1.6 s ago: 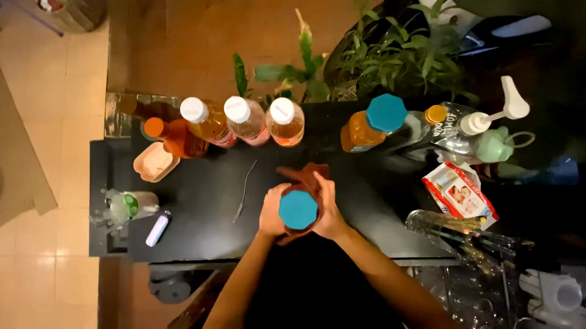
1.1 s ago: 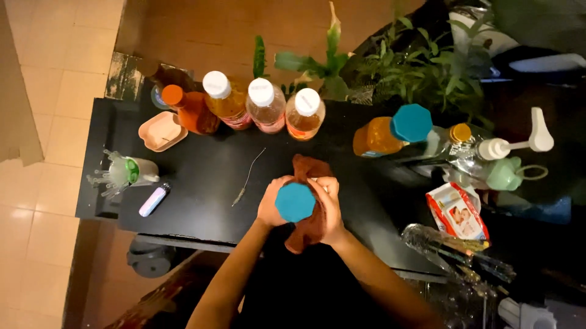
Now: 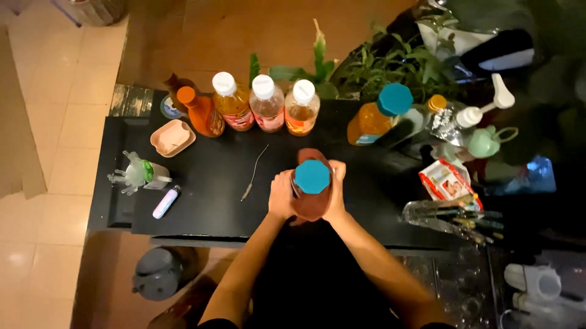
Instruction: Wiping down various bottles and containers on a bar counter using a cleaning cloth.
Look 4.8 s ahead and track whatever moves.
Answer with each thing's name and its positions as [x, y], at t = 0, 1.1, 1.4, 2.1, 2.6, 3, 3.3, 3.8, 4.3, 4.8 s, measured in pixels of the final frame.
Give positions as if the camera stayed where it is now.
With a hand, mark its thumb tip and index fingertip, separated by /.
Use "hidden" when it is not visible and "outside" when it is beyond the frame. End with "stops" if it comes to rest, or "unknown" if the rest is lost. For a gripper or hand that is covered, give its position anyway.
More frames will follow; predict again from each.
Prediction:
teal-lidded jar of red jam: [309, 182] [315, 203] [333, 171] [339, 140] [343, 118] stops
teal-lidded jar of orange jam: [375, 119] [375, 119] [375, 119] [375, 119] [373, 142] [345, 192] [329, 210] [327, 207] [329, 206] [322, 212]
reddish-brown cleaning cloth: [311, 201] [355, 220] [381, 238] [384, 238] [384, 232] [375, 224] [349, 198] [322, 183] [317, 183] [332, 221]
left hand: [307, 191]/[297, 172] [335, 217]/[319, 175] [353, 173]/[342, 136] [381, 119]/[383, 73] [387, 156]/[398, 123] [354, 212]/[369, 179] [345, 234]/[351, 199] [343, 232]/[335, 198] [352, 226]/[328, 199] [327, 241]/[335, 207]
right hand: [313, 178]/[323, 167] [334, 228]/[333, 197] [353, 230]/[354, 200] [391, 234]/[397, 210] [368, 231]/[377, 206] [352, 232]/[363, 200] [328, 241]/[341, 187] [314, 217]/[328, 191] [315, 212]/[333, 194] [305, 228]/[312, 201]

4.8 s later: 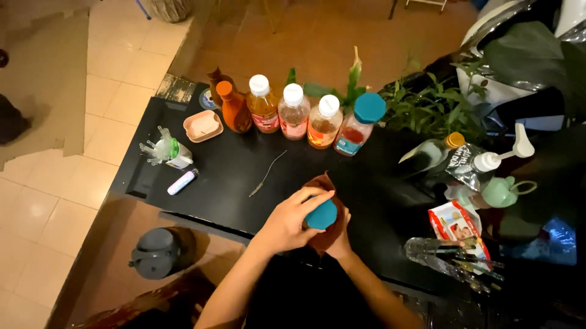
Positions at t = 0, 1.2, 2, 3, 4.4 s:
reddish-brown cleaning cloth: [330, 224] [338, 197] [338, 192] [338, 186] [327, 185]
left hand: [320, 229]/[335, 196] [350, 234]/[335, 197] [335, 226]/[342, 189] [349, 219]/[342, 188] [342, 226]/[341, 188]
right hand: [302, 225]/[314, 200] [311, 228]/[334, 200] [309, 216]/[333, 187] [316, 210]/[327, 188] [313, 215]/[334, 191]

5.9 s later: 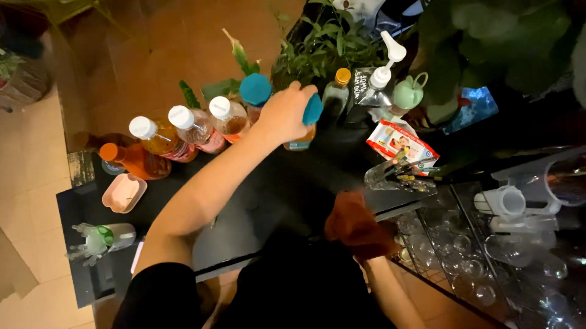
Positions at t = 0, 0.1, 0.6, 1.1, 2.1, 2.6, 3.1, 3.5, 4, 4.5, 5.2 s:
teal-lidded jar of orange jam: [303, 126] [304, 118] [301, 108] [288, 101] stops
dark glass bottle with yellow cap: [334, 101] [334, 101] [334, 101] [330, 112] [229, 202] [252, 200] [247, 201] [250, 195] [248, 189] [253, 193] [246, 194]
reddish-brown cleaning cloth: [358, 226] [358, 226] [346, 225] [342, 225] [228, 193] [229, 182] [222, 180] [224, 178] [231, 174] [242, 173] [223, 179]
left hand: [307, 127]/[315, 92] [307, 119]/[313, 86] [302, 105]/[295, 68] [325, 118]/[333, 103] [238, 211]/[223, 179] [251, 220]/[234, 192] [246, 214]/[235, 192] [247, 210]/[235, 192] [248, 210]/[236, 188] [244, 211]/[233, 189] [249, 211]/[234, 195]
right hand: [319, 187]/[311, 194] [324, 187]/[322, 196] [326, 224]/[301, 202] [337, 186]/[338, 164] [218, 236]/[225, 175] [231, 223]/[240, 185] [222, 222]/[238, 185] [222, 205]/[242, 181] [224, 203]/[250, 177] [241, 208]/[248, 187] [220, 209]/[238, 183]

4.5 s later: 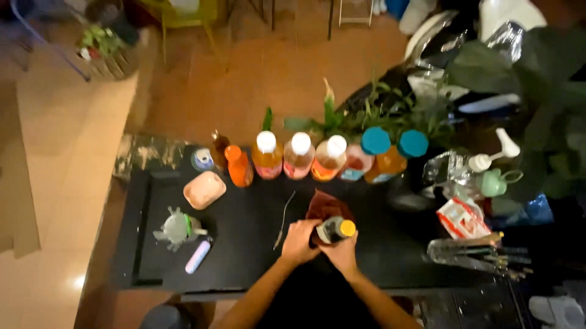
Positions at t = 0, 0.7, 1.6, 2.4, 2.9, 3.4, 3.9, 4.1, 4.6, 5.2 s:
dark glass bottle with yellow cap: [332, 230] [331, 230] [326, 236] [331, 239] [328, 236] [332, 238] [329, 240] [328, 238] [334, 242] [338, 245]
left hand: [320, 245]/[320, 221] [323, 247]/[315, 227] [317, 244]/[316, 225] [325, 247]/[320, 223] [324, 251]/[321, 220] [324, 242]/[320, 221] [326, 250]/[320, 223] [329, 251]/[320, 223] [338, 255]/[333, 229] [370, 256]/[359, 223]
right hand: [315, 241]/[330, 224] [313, 237]/[339, 218] [310, 245]/[330, 222] [315, 243]/[340, 220] [315, 247]/[330, 222] [316, 241]/[334, 218] [319, 250]/[335, 224] [319, 249]/[335, 218] [322, 251]/[332, 223] [326, 257]/[328, 234]

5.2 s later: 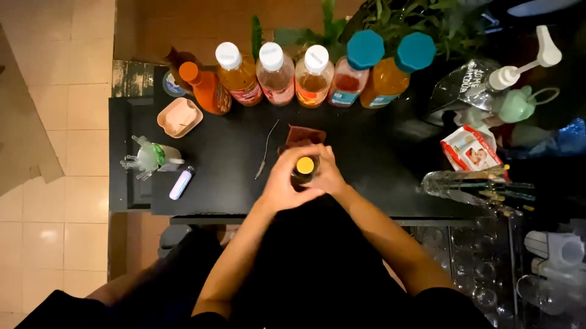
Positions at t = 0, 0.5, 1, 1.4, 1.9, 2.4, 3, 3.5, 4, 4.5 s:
dark glass bottle with yellow cap: [305, 169] [314, 190] [392, 179] [469, 118] [458, 100] [440, 84] stops
square pump bottle with white lettering: [468, 89] [468, 89] [468, 89] [468, 89] [468, 89] [468, 89] [468, 89] [469, 93] [477, 97] [490, 106]
reddish-brown cleaning cloth: [305, 139] [328, 163] [343, 203] [382, 209] [383, 200] [383, 201] [373, 203] [387, 210] [387, 201] [398, 212]
left hand: [322, 182]/[311, 147] [312, 179]/[311, 183] [393, 161]/[386, 165] [480, 131]/[472, 113] [467, 94]/[469, 67] [438, 73]/[453, 54] [455, 99]/[480, 62] [448, 112]/[474, 62] [456, 116]/[474, 66] [472, 131]/[475, 78]
right hand: [296, 181]/[297, 157] [351, 188]/[336, 162] [379, 196]/[367, 193] [424, 208]/[382, 194] [420, 201]/[386, 189] [414, 206]/[393, 195] [380, 225]/[372, 207] [391, 232]/[387, 204] [398, 213]/[382, 201] [400, 204]/[383, 189]

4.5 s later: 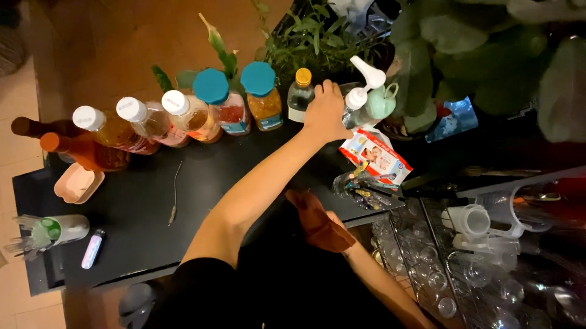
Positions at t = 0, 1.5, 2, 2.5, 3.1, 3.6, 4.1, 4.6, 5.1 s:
square pump bottle with white lettering: [350, 111] [176, 226] [193, 221] [164, 219] [164, 219] [164, 219] [205, 212] [212, 219] [205, 220]
reddish-brown cleaning cloth: [320, 224] [233, 197] [260, 193] [287, 229] [223, 283] [192, 247] [217, 226] [220, 231] [220, 236]
left hand: [347, 135]/[332, 90] [218, 243]/[196, 190] [211, 242]/[188, 195] [198, 255]/[161, 213] [173, 296]/[175, 275] [135, 259]/[136, 249] [185, 193]/[180, 174] [173, 220]/[186, 192] [174, 222]/[186, 193]
right hand: [318, 216]/[304, 204] [229, 226]/[223, 193] [250, 189]/[248, 185] [271, 236]/[281, 216] [261, 302]/[243, 272] [253, 249]/[256, 235] [239, 186]/[239, 175] [246, 209]/[249, 196] [242, 207]/[244, 199]

